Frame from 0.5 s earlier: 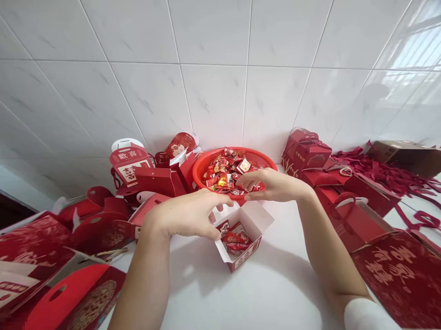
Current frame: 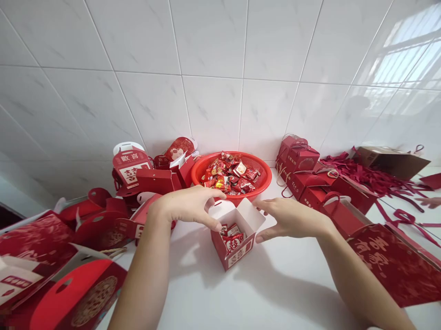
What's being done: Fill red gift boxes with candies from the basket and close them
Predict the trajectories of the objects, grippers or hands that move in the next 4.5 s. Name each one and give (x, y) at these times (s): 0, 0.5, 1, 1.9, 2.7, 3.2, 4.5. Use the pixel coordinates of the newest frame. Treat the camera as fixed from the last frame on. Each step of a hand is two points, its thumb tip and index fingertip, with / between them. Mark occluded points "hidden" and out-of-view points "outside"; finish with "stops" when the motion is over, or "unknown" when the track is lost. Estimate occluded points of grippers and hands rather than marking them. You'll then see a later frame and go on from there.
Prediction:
small red gift box with candies: (234, 241) (232, 246) (236, 246) hidden (316, 175) (317, 171) (317, 171)
red gift box with cord handles: (145, 215) (145, 215) (145, 215) (145, 215) (145, 215) (145, 215) (208, 231)
left hand: (222, 228)/(226, 200) (226, 226)/(225, 209) (233, 239)/(228, 235) (239, 212)/(235, 200) (222, 209)/(224, 191) (158, 162)/(163, 152) (216, 209)/(206, 203)

